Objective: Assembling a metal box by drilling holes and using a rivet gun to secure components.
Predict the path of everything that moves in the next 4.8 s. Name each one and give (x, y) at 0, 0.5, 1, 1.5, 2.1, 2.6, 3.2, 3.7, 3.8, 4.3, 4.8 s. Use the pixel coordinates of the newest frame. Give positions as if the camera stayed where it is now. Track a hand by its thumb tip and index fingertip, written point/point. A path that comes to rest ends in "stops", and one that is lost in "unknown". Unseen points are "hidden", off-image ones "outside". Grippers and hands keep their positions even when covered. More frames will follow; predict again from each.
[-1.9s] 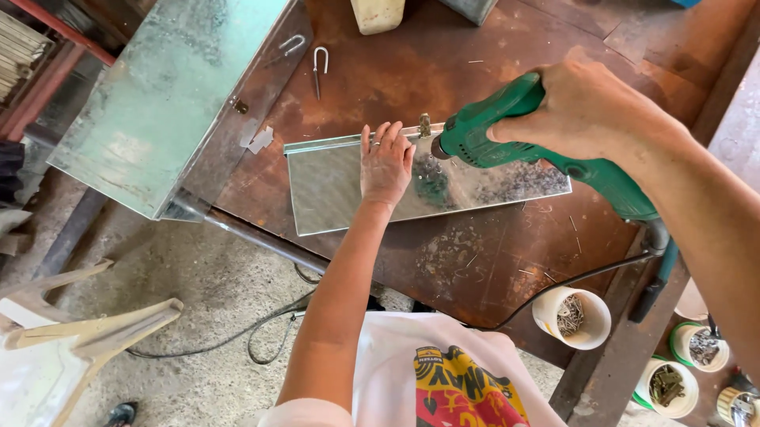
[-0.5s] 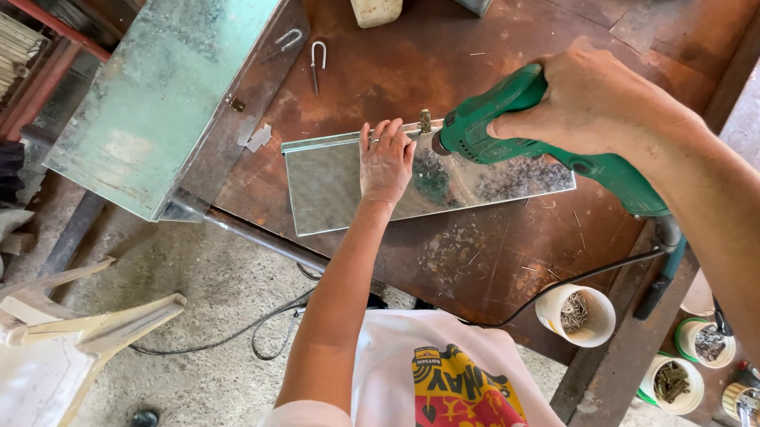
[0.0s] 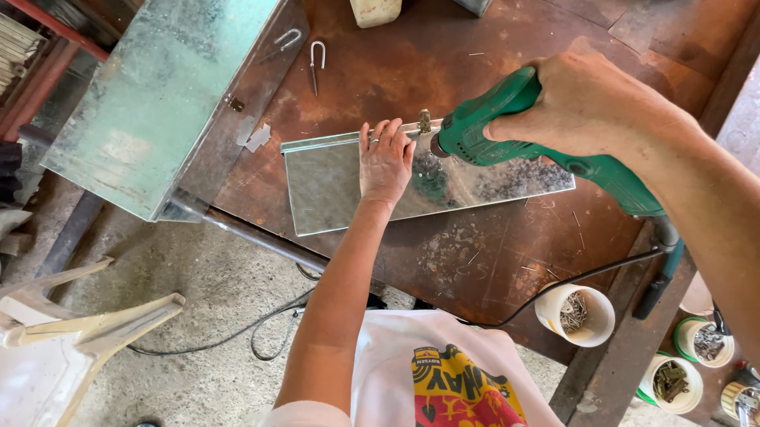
green electric drill: (508, 123) (463, 130) (473, 130) (473, 110) (453, 92) (485, 119) (643, 187) (599, 201) stops
teal hand rivet gun: (665, 273) (665, 273) (665, 273) (665, 273) (665, 273) (665, 273) (665, 273) (665, 273) (665, 273) outside (602, 172)
left hand: (411, 143)/(403, 142) (411, 145)/(404, 149) (408, 146)/(402, 150) (405, 145)/(400, 150) (404, 143)/(397, 147) (403, 140)/(398, 140) (401, 136)/(394, 140) (427, 144)/(414, 133) (474, 163)/(471, 161) (578, 314)/(571, 314) (588, 291)/(571, 292)
right hand: (506, 135)/(532, 122) (470, 151)/(511, 129) (476, 140)/(513, 129) (469, 108)/(502, 72) (438, 84)/(478, 60) (479, 127)/(524, 114) (676, 193)/(654, 191) (674, 237)/(733, 241) (666, 257)/(733, 264) (647, 237)/(710, 221) (544, 190)/(567, 122)

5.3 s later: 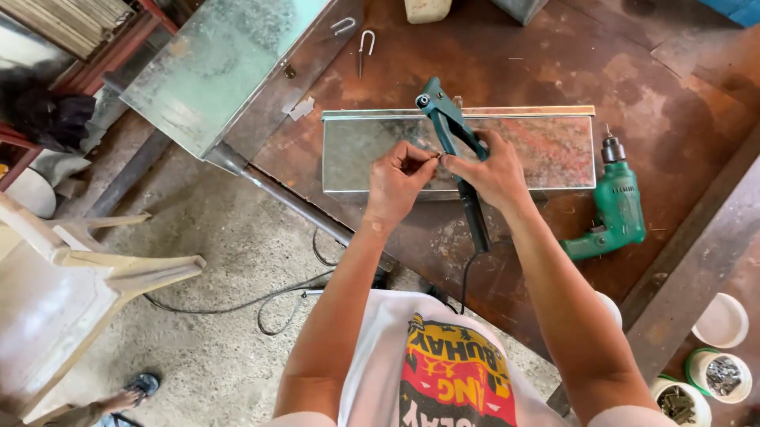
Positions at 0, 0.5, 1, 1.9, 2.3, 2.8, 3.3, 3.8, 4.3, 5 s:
teal hand rivet gun: (457, 145) (452, 204) (452, 235) (547, 200) (539, 201) (469, 211) (463, 219) (439, 220) (494, 178) (480, 169)
small blind rivet: (437, 155) (417, 128) (446, 152) hidden hidden (464, 132) (458, 130) (470, 126) (478, 124) (456, 138)
left hand: (436, 163)/(429, 159) (412, 130)/(410, 117) (430, 142)/(428, 138) (501, 219)/(501, 218) (465, 203)/(459, 203) (457, 123)/(458, 116) (452, 136)/(452, 128) (415, 155)/(425, 157) (429, 142)/(428, 137) (447, 145)/(446, 143)
right hand: (441, 165)/(472, 137) (477, 228)/(453, 200) (486, 231)/(455, 226) (527, 211)/(493, 192) (513, 214)/(490, 198) (444, 211)/(456, 223) (433, 226)/(450, 235) (417, 251)/(428, 259) (495, 185)/(483, 183) (477, 184)/(474, 191)

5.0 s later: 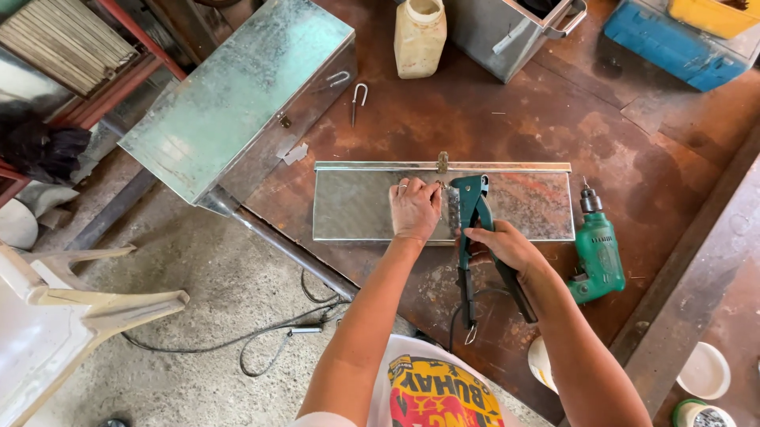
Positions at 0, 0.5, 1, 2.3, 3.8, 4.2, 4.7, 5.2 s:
left hand: (440, 190)/(438, 188) (442, 188)/(441, 188) (445, 188)/(440, 188) (445, 190)/(443, 185) (444, 191)/(444, 188) (447, 204)/(438, 195) (483, 269)/(504, 305) (477, 275)/(495, 313)
right hand: (468, 230)/(465, 236) (468, 229)/(472, 231) (476, 225)/(477, 231) (463, 227)/(471, 242) (483, 204)/(491, 208) (481, 200)/(484, 200) (466, 205)/(479, 231) (480, 242)/(491, 238)

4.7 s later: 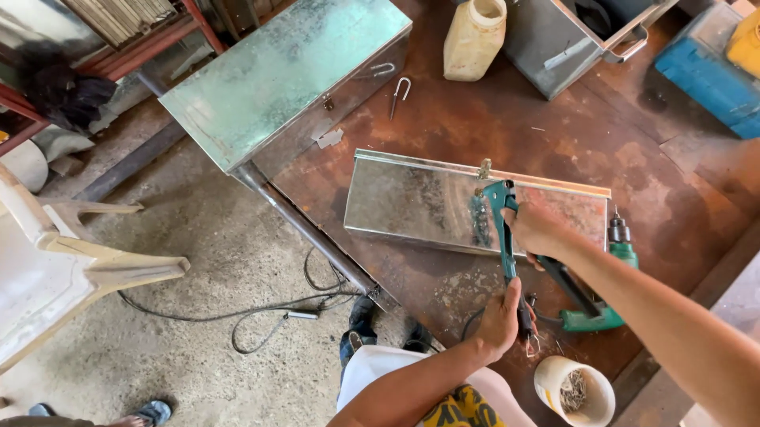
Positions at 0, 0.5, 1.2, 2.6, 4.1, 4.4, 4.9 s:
teal hand rivet gun: (508, 237) (507, 236) (505, 233) (559, 226) (614, 293) (613, 261) (539, 233)
left hand: (514, 279)/(530, 317) (504, 283)/(516, 324) (501, 279)/(510, 321) (491, 205)/(476, 191) (534, 312)/(511, 337) (533, 333)/(504, 316) (495, 244)/(477, 211)
right hand: (508, 211)/(516, 240) (518, 250)/(528, 248) (528, 225)/(534, 216) (590, 284)/(586, 276) (595, 315)/(578, 304) (591, 311)/(578, 270) (538, 248)/(531, 232)

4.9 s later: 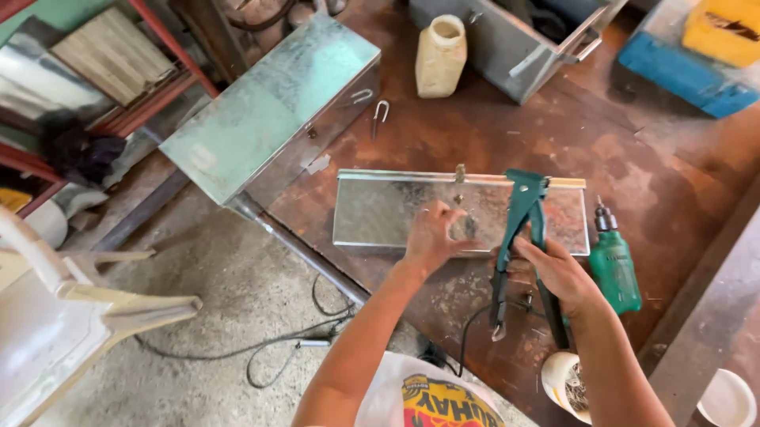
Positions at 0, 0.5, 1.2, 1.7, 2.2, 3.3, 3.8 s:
teal hand rivet gun: (522, 231) (502, 234) (499, 235) (498, 232) (495, 238) (484, 238) (480, 239)
left hand: (482, 246)/(464, 217) (465, 202)/(460, 199) (466, 197)/(459, 203) (462, 203)/(460, 200) (463, 201)/(464, 197) (458, 202)/(457, 193) (476, 273)/(496, 308)
right hand: (522, 245)/(516, 231) (497, 242)/(501, 238) (493, 241)/(503, 237) (492, 238)/(506, 239) (499, 224)/(507, 234) (488, 225)/(495, 238) (474, 228)/(484, 229)

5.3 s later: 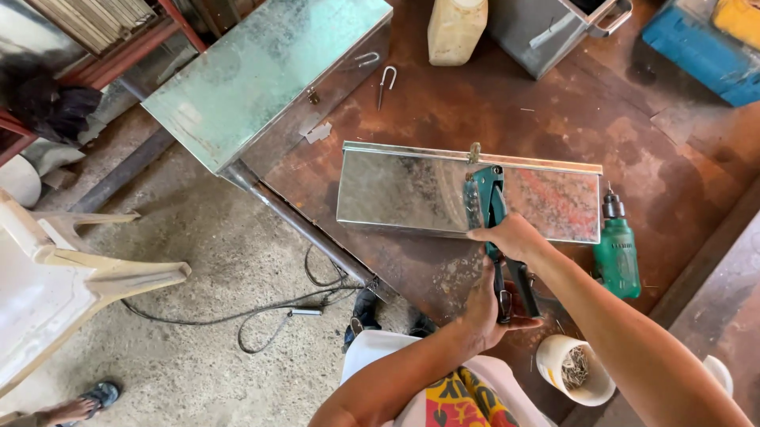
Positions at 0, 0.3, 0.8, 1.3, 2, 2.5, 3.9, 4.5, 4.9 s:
green electric drill: (617, 256) (617, 256) (617, 256) (617, 256) (617, 256) (617, 256) (636, 254) (653, 237) (572, 195)
teal hand rivet gun: (493, 225) (513, 222) (521, 222) (518, 218) (535, 228) (648, 298) hidden hidden hidden
brass hasp latch: (474, 154) (474, 154) (467, 167) (463, 167) (463, 172) (464, 165) (486, 167) stops
left hand: (483, 256)/(524, 274) (503, 267)/(509, 245) (451, 161)/(464, 161) (424, 246)/(459, 169) (432, 251)/(453, 174) (457, 179)/(464, 150) (481, 206)/(469, 181) (448, 246)/(447, 161) (458, 247)/(456, 169)
right hand: (473, 237)/(480, 246) (491, 234)/(495, 243) (518, 238)/(504, 233) (526, 224)/(529, 247) (546, 239)/(560, 231) (660, 296)/(667, 286) (647, 245)/(637, 240) (677, 246)/(681, 233) (559, 202)/(594, 189)

